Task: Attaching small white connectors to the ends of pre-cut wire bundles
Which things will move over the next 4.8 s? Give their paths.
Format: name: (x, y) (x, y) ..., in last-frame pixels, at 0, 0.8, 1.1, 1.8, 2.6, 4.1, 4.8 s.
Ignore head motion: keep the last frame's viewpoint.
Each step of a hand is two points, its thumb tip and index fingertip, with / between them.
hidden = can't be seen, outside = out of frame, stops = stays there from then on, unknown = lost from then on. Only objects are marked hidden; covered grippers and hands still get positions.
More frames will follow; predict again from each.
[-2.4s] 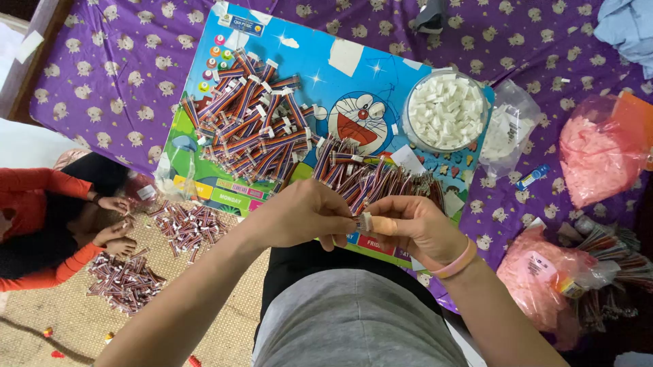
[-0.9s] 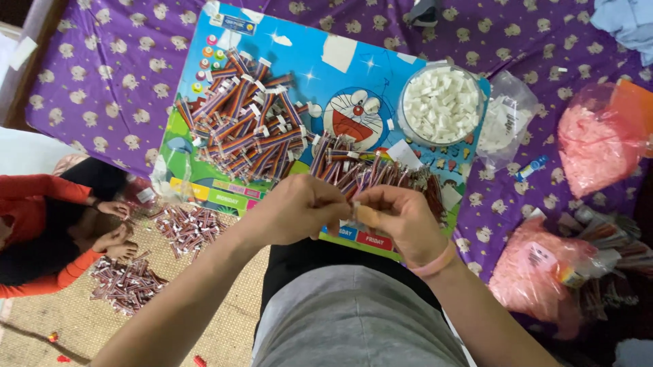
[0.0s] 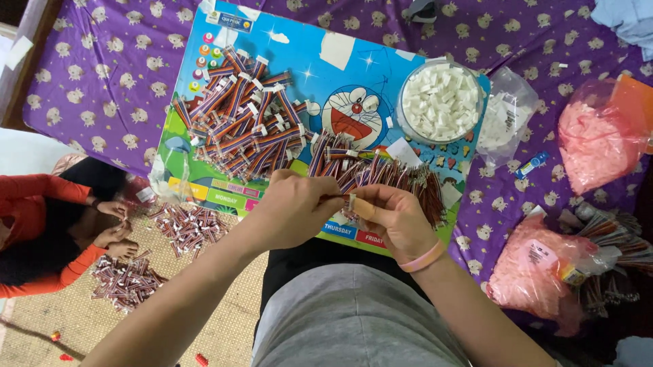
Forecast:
striped wire bundle: hidden (419, 200) (393, 196) (363, 205) (364, 208) (358, 219) (356, 216)
small white connector: hidden hidden hidden hidden (368, 204) (370, 220) (366, 215)
left hand: (342, 203)/(337, 205) (350, 182)/(352, 183) (394, 203)/(397, 214) (373, 181)/(387, 188) (360, 209)/(370, 209) (354, 229)/(353, 238) (354, 223)/(353, 231)
right hand: (354, 203)/(350, 197) (425, 215)/(427, 225) (397, 212)/(386, 219) (393, 214)/(381, 211) (373, 211)/(361, 188) (381, 221)/(373, 212) (367, 216)/(366, 207)

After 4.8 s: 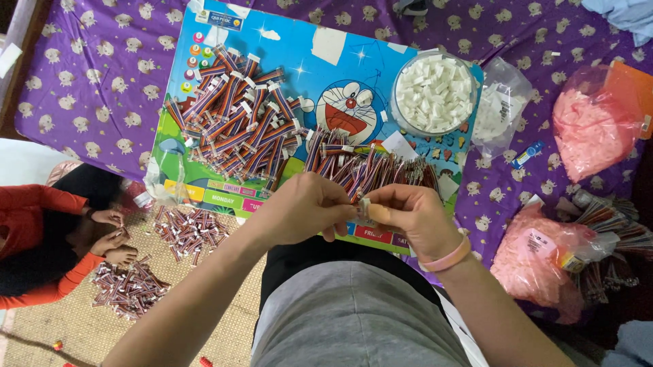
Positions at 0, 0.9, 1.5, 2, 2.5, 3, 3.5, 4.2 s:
striped wire bundle: (354, 210) (351, 202) (320, 208) (320, 208) hidden hidden hidden hidden
striped wire bundle: hidden hidden hidden hidden hidden hidden (381, 179) (384, 194)
handful of white connectors: hidden hidden hidden hidden (463, 94) (428, 154) (391, 218) (413, 232)
left hand: (353, 216)/(351, 224) (350, 205)/(342, 218) (273, 139)/(270, 136) (301, 151)/(308, 137) (369, 202)/(355, 193) (365, 176)/(357, 170) (372, 189)/(371, 185) (361, 173)/(368, 165)
right hand: (365, 209)/(364, 201) (362, 207)/(362, 198) (430, 114)/(424, 113) (410, 103)/(414, 103) (485, 63)/(472, 76) (385, 187)/(382, 202) (379, 184)/(370, 206) (396, 213)/(377, 226)

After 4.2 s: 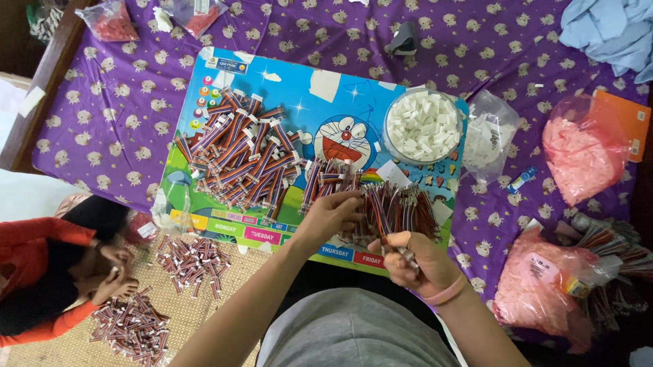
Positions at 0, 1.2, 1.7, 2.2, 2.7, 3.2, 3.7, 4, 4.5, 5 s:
striped wire bundle: (379, 219) (355, 241) (356, 254) (363, 216) (356, 223) (342, 233) (336, 226) (333, 225) (339, 233) (338, 237)
handful of white connectors: (407, 256) (390, 240) (388, 238) (386, 236) (384, 233) (374, 237) (366, 240) (369, 234) (375, 224) (378, 243)
small white connector: hidden hidden hidden hidden hidden (353, 226) (346, 217) (341, 215) (348, 229) (348, 232)
left hand: (356, 200)/(363, 192) (365, 217)/(375, 226) (385, 230)/(375, 257) (365, 220)/(371, 226) (349, 217)/(355, 219) (345, 233)/(352, 234) (330, 229)/(339, 239) (334, 226)/(343, 228) (339, 241)/(348, 238) (331, 246)/(337, 248)
right hand: (390, 237)/(373, 250) (387, 212)/(373, 215) (371, 212)/(362, 215) (372, 198)/(365, 210) (372, 198)/(350, 200) (360, 222)/(346, 214) (351, 220)/(341, 212) (345, 226)/(339, 219) (351, 230)/(342, 221) (355, 231)/(346, 226)

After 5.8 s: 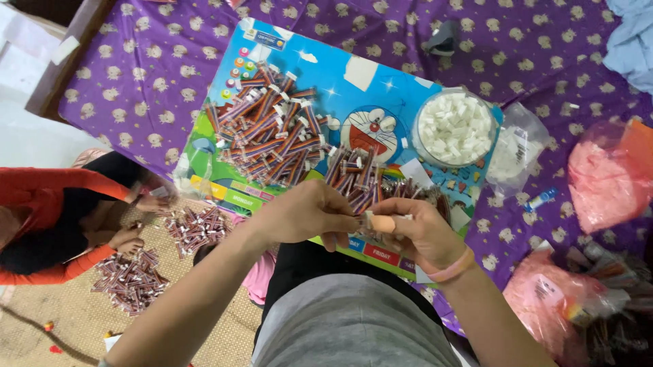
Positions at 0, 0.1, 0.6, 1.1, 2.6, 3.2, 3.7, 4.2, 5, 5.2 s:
striped wire bundle: (360, 221) (362, 223) (358, 224) (359, 220) (343, 220) (350, 217) (353, 213) (351, 201) hidden hidden
handful of white connectors: (402, 227) (402, 226) (403, 221) (401, 219) (396, 232) (386, 219) (388, 219) (391, 214) (401, 226) (403, 229)
left hand: (358, 228)/(356, 232) (358, 230)/(357, 235) (353, 230)/(347, 239) (357, 226)/(358, 231) (351, 210)/(351, 225) (351, 221)/(349, 235) (349, 216)/(345, 228) (356, 206)/(347, 205) (379, 201)/(368, 204) (372, 204)/(367, 210)
right hand: (374, 221)/(366, 215) (378, 224)/(370, 215) (375, 223)/(368, 216) (373, 222)/(370, 216) (369, 214)/(365, 208) (355, 217)/(355, 210) (362, 214)/(358, 209) (364, 208)/(364, 204) (399, 212)/(395, 212) (378, 206)/(380, 208)

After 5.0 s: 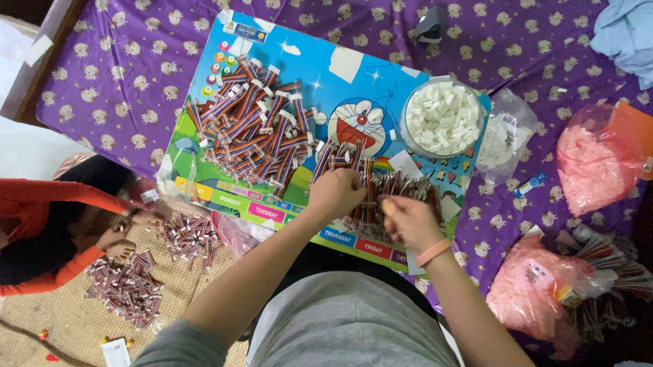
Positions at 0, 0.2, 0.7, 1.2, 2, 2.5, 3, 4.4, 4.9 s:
striped wire bundle: hidden (364, 194) (374, 185) (360, 200) (361, 207) (360, 214) (365, 219) (357, 224) (353, 218)
handful of white connectors: (388, 220) (390, 222) (396, 230) (392, 224) (386, 216) hidden hidden hidden (388, 219)
small white connector: hidden hidden hidden hidden (375, 203) (369, 208) (374, 218) (367, 223) (359, 219)
left hand: (368, 194)/(357, 197) (360, 197)/(356, 203) (373, 185)/(374, 192) (364, 179)/(377, 181) (361, 205)/(368, 208) (363, 218)/(369, 222) (365, 226)/(372, 228) (352, 228)/(357, 232) (352, 226)/(350, 236)
right hand: (387, 204)/(384, 204) (367, 199)/(369, 201) (382, 199)/(372, 209) (367, 230)/(358, 232) (381, 207)/(369, 191) (372, 212)/(365, 198) (369, 215)/(355, 205) (374, 227)/(365, 218) (364, 228)/(358, 214)

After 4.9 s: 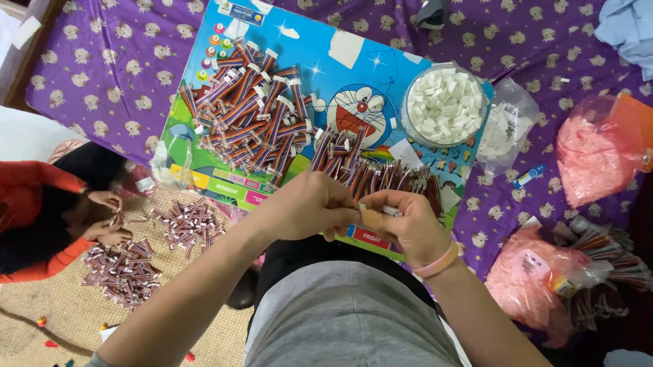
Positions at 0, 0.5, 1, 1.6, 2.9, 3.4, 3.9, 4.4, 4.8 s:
striped wire bundle: (356, 210) (358, 209) (351, 217) (354, 213) (352, 207) (351, 194) hidden hidden hidden
handful of white connectors: (392, 211) (397, 219) (402, 227) hidden (389, 210) (399, 210) (407, 210) hidden hidden
left hand: (355, 218)/(353, 228) (355, 203)/(356, 218) (353, 205)/(354, 221) (355, 203)/(352, 221) (348, 208)/(349, 221) (353, 198)/(346, 197) (359, 197)/(343, 196) (349, 195)/(335, 187) (353, 179)/(346, 189)
right hand: (367, 221)/(361, 206) (370, 208)/(365, 201) (374, 210)/(366, 206) (367, 208)/(362, 202) (359, 210)/(359, 204) (361, 198)/(360, 194) (396, 179)/(387, 184) (371, 201)/(368, 206) (356, 198)/(351, 205)

